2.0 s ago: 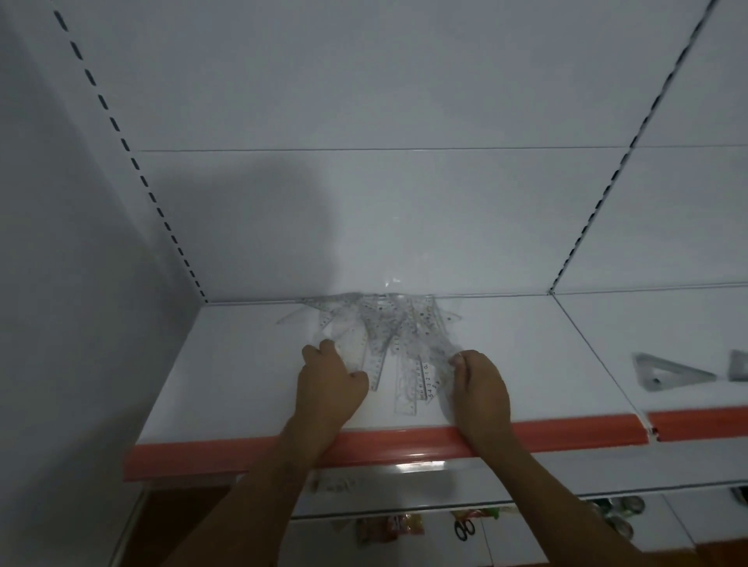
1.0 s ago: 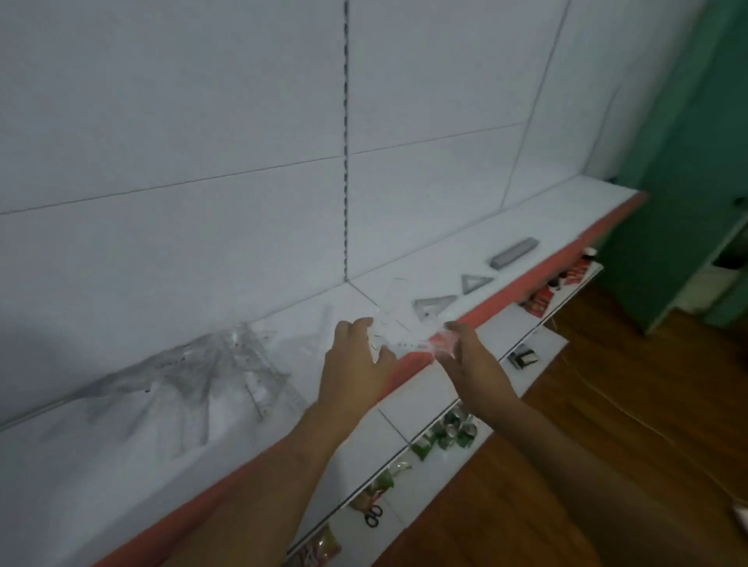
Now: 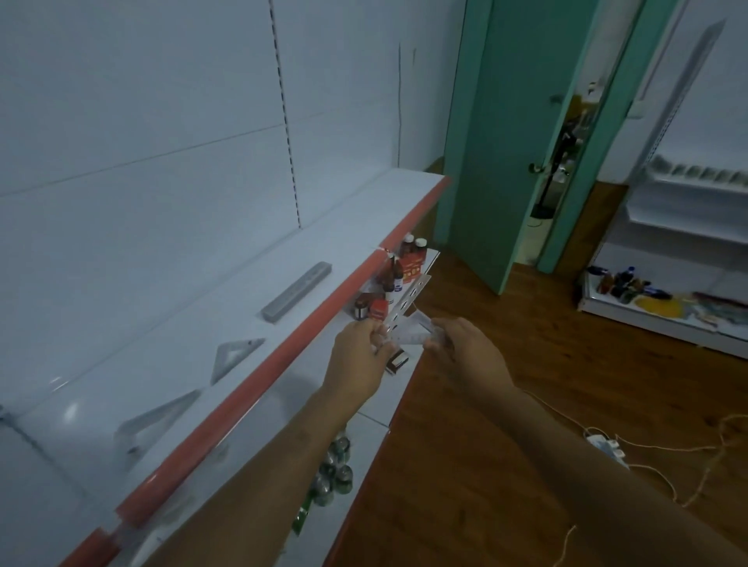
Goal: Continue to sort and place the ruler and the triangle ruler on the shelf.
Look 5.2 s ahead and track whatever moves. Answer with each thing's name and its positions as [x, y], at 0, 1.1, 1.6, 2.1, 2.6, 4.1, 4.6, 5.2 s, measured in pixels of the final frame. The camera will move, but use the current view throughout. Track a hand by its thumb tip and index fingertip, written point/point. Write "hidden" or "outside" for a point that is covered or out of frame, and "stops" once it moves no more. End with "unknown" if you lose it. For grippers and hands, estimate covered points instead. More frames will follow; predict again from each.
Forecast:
clear straight ruler: [403, 304] [265, 305] [218, 340] [215, 344] [248, 303] [310, 273] [302, 281] [300, 284]
small clear triangle ruler: [416, 330] [293, 298] [241, 341] [234, 346] hidden [241, 340] stops
left hand: [395, 336]/[388, 330] [276, 320]/[265, 319] [218, 363]/[205, 365] [220, 362]/[200, 367] [251, 313]/[230, 307] [296, 291]/[281, 283] [287, 299]/[272, 293] [278, 304]/[269, 295]
right hand: [424, 338]/[429, 315] [300, 314]/[295, 295] [257, 362]/[252, 343] [242, 351]/[235, 334] [257, 302]/[245, 295] [328, 263]/[318, 256] [320, 269]/[312, 265] [319, 270]/[306, 265]

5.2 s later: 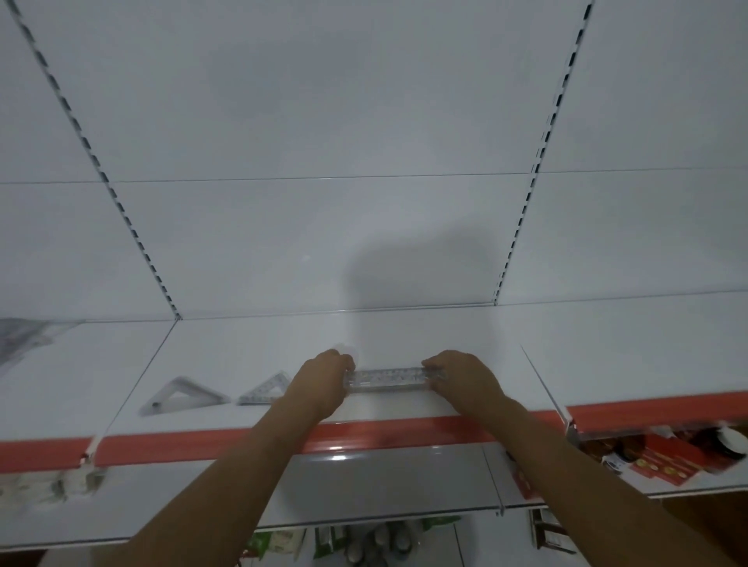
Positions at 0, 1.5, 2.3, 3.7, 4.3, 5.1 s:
left hand: [347, 380]/[353, 362] outside outside outside outside outside
right hand: [428, 378]/[423, 360] outside outside outside outside outside

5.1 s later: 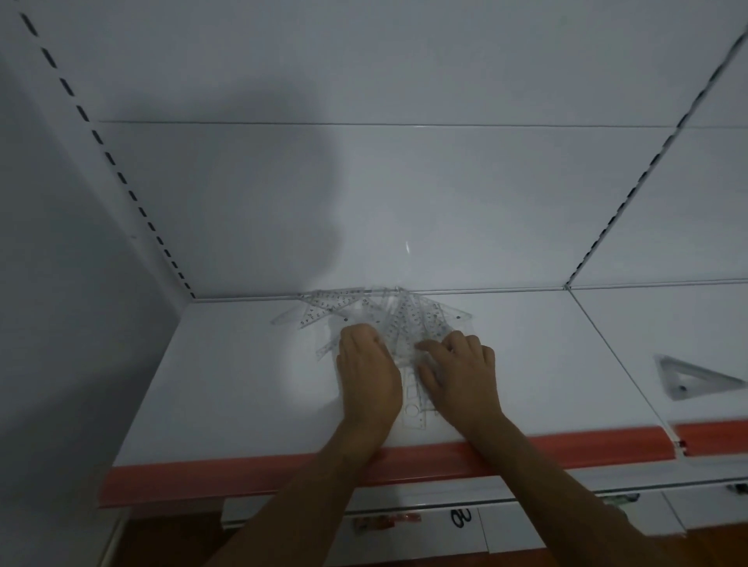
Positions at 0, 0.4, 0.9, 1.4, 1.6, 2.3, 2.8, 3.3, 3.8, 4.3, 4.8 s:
long clear triangle ruler: hidden [384, 325] [411, 324] [415, 288] [462, 288] outside outside outside outside outside outside
small clear triangle ruler: hidden hidden [463, 329] [466, 330] [515, 339] outside outside outside outside outside outside
left hand: [371, 348]/[382, 343] [378, 334]/[383, 339] [398, 339]/[403, 331] [422, 296]/[405, 277] [477, 292]/[462, 286] outside outside outside outside outside outside
right hand: [423, 360]/[422, 345] [433, 351]/[428, 350] [476, 333]/[466, 356] [483, 324]/[473, 331] [536, 336]/[530, 334] outside outside outside outside outside outside

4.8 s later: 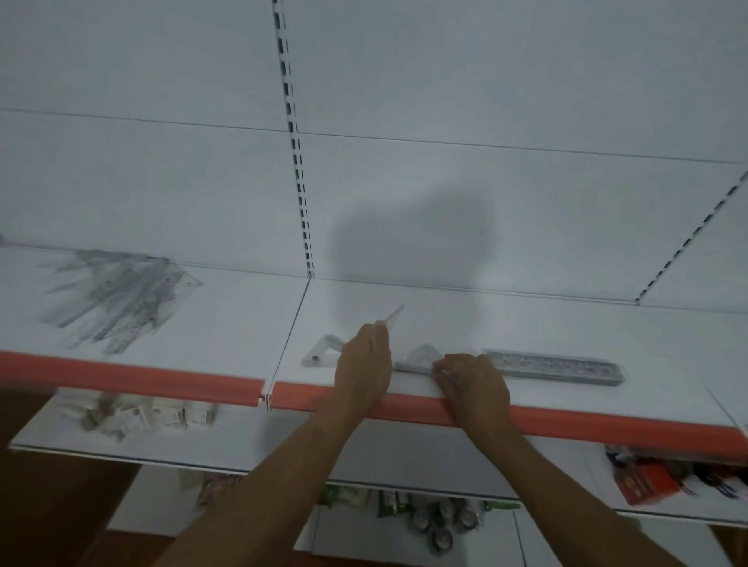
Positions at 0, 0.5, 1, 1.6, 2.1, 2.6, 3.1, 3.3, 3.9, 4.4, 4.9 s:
long clear triangle ruler: [386, 320] [373, 328] [362, 325] [327, 339] [333, 352] [333, 353] hidden hidden hidden hidden hidden
small clear triangle ruler: [423, 361] [425, 360] [431, 362] [440, 364] stops
left hand: [379, 323]/[386, 339] [360, 320]/[377, 338] [339, 302]/[348, 335] [319, 319]/[304, 322] [321, 359]/[315, 334] [302, 362]/[311, 353] [243, 358]/[235, 343] [95, 386]/[78, 369] outside outside outside
right hand: [438, 373]/[439, 372] [437, 374]/[438, 359] [390, 343]/[400, 318] [352, 344]/[356, 337] [356, 363]/[361, 353] [355, 360]/[358, 350] [268, 323]/[275, 311] [105, 342]/[115, 323] outside outside outside

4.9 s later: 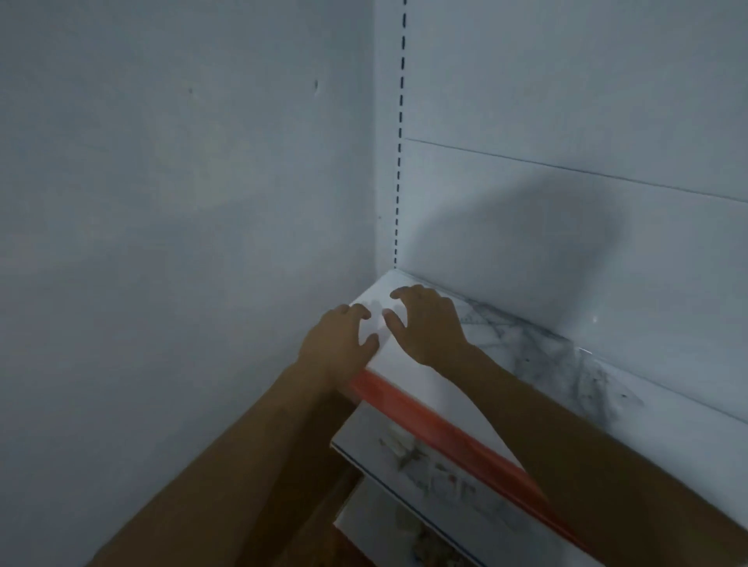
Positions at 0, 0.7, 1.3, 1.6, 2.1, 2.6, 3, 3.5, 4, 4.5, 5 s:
long clear triangle ruler: hidden hidden hidden hidden hidden hidden hidden [522, 360] [521, 356] [668, 419] outside
long clear triangle ruler: hidden hidden hidden hidden hidden hidden hidden [604, 395] [605, 392] outside hidden
left hand: [378, 332]/[367, 310] [504, 388]/[507, 351] [533, 385]/[535, 374] [529, 388]/[535, 376] [527, 388]/[525, 382] [528, 376]/[526, 375] [503, 369]/[524, 367] [521, 369]/[539, 364] [536, 372]/[533, 355] [703, 478]/[686, 406] unknown
right hand: [387, 310]/[396, 295] [548, 401]/[571, 395] [570, 418]/[587, 410] [572, 425]/[579, 409] [581, 411]/[574, 408] [619, 409]/[617, 407] [610, 418]/[607, 416] [603, 400]/[627, 393] [585, 397]/[627, 385] [745, 514]/outside unknown

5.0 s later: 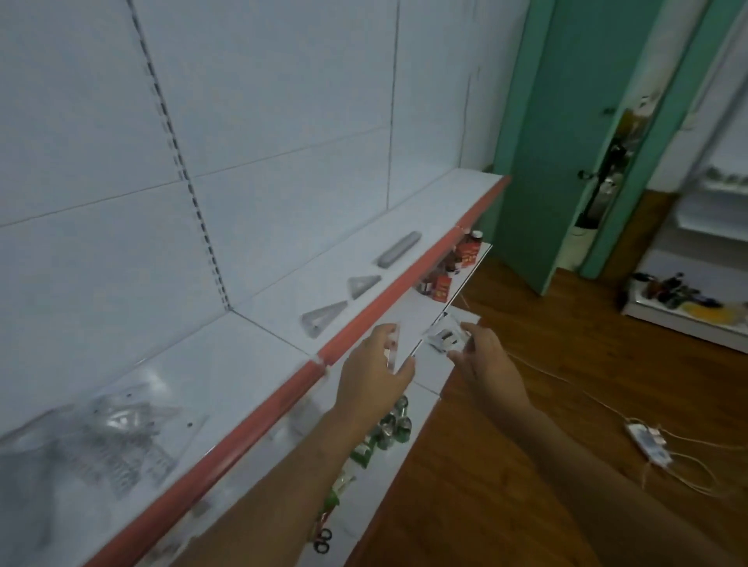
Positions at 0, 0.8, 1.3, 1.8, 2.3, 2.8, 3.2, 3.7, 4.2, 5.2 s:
long clear triangle ruler: [392, 346] [523, 285] [487, 247] [437, 234] [362, 286] [307, 335] [311, 326] [320, 315] [321, 315] [326, 301]
long clear triangle ruler: [446, 334] [549, 281] [517, 240] [456, 217] [374, 256] [327, 304] [321, 314] [325, 311] [324, 313] hidden
left hand: [417, 353]/[398, 321] [526, 285]/[524, 284] [496, 247]/[488, 241] [445, 240]/[433, 230] [371, 285]/[352, 277] [315, 331]/[290, 330] [322, 325]/[297, 322] [326, 330]/[312, 316] [320, 331]/[316, 320] [327, 306]/[307, 291]
right hand: [445, 346]/[457, 319] [554, 291]/[558, 275] [522, 245]/[524, 232] [455, 228]/[450, 214] [380, 266]/[367, 250] [333, 306]/[316, 294] [327, 311]/[313, 305] [327, 317]/[304, 296] [329, 316]/[310, 302] [340, 288]/[324, 279]

